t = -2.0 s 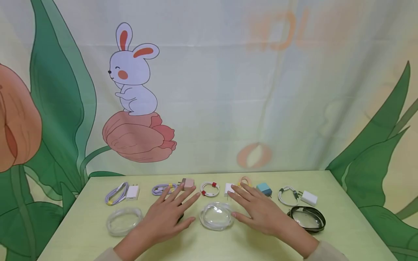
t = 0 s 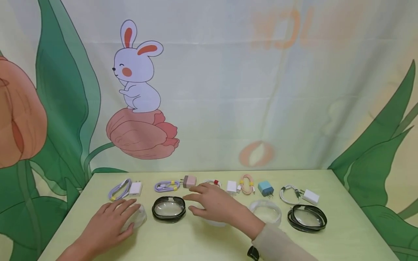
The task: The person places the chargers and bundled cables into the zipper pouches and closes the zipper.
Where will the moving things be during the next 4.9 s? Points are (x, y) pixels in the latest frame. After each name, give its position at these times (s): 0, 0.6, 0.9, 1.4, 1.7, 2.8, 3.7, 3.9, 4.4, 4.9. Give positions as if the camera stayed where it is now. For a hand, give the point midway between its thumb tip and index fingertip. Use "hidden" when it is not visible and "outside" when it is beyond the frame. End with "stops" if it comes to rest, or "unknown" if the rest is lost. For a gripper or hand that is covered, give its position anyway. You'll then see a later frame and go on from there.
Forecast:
clear pouch with white zipper: (129, 217) (130, 217) (129, 218) (126, 222) (125, 224) (119, 229) (119, 232) (119, 231) (119, 230) (119, 227)
left hand: (141, 205) (140, 210) (138, 209) (138, 211) (132, 215) (132, 221) (133, 221) (133, 222) (132, 220) (131, 216)
right hand: (185, 194) (167, 192) (157, 192) (150, 192) (150, 189) (138, 185) (123, 187) (128, 188) stops

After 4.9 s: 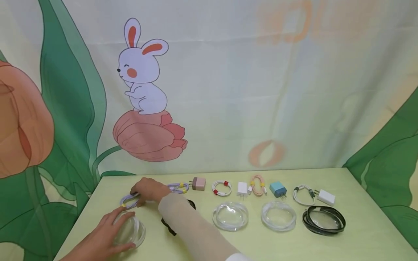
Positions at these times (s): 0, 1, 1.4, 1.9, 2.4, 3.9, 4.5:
purple bundled cable: (131, 200) (150, 182) (147, 190) (149, 204) (150, 209) (137, 228) (135, 227)
left hand: (140, 220) (147, 217) (148, 216) (145, 214) stops
right hand: (138, 193) (156, 179) (155, 185) (158, 198) (159, 201) (147, 212) (146, 213)

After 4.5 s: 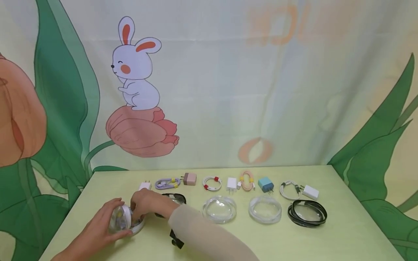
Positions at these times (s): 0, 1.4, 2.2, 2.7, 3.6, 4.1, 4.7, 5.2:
white charger: (145, 186) (138, 192) (136, 195) (135, 192) (138, 198) (137, 204) (130, 216) (130, 220)
right hand: (137, 207) (143, 185) (140, 188) (139, 187) (142, 190) (141, 197) (137, 207) (139, 208)

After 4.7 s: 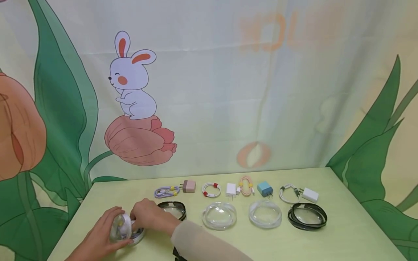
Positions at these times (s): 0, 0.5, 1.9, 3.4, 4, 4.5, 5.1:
purple bundled cable: (127, 231) hidden (132, 229) (131, 230) (132, 228) (133, 226) (133, 224)
left hand: (135, 216) (138, 217) (126, 225) (136, 218) (138, 218) stops
right hand: (136, 216) (139, 217) (147, 199) (144, 208) (146, 212) (145, 210) (147, 207)

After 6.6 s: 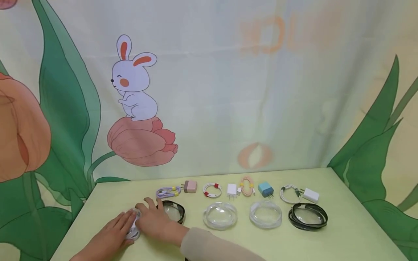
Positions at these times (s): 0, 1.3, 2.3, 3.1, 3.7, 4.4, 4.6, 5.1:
clear pouch with white zipper: (131, 224) (129, 222) (130, 218) (127, 217) (121, 218) stops
purple bundled cable: hidden (132, 224) hidden hidden (119, 220) stops
left hand: (140, 219) (132, 213) (133, 210) (132, 210) (152, 207) (172, 206) stops
right hand: (144, 214) (147, 210) (143, 220) (138, 216) (166, 194) (182, 182) stops

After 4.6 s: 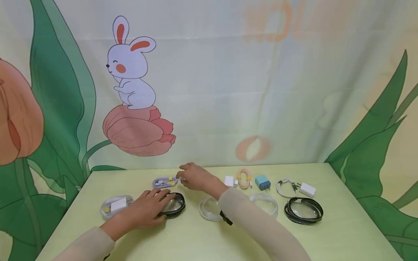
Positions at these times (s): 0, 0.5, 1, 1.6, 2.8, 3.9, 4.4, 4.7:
clear pouch with black zipper: (170, 205) (169, 208) (167, 210) (166, 214) (164, 212) stops
purple bundled cable: (165, 183) (165, 183) (165, 183) (165, 183) (165, 182) (162, 183) (165, 177) (169, 175)
left hand: (171, 197) (169, 200) (168, 203) (174, 205) (170, 199) stops
right hand: (179, 174) (178, 176) (180, 177) (175, 176) (171, 174) (167, 177) (169, 172) (173, 172)

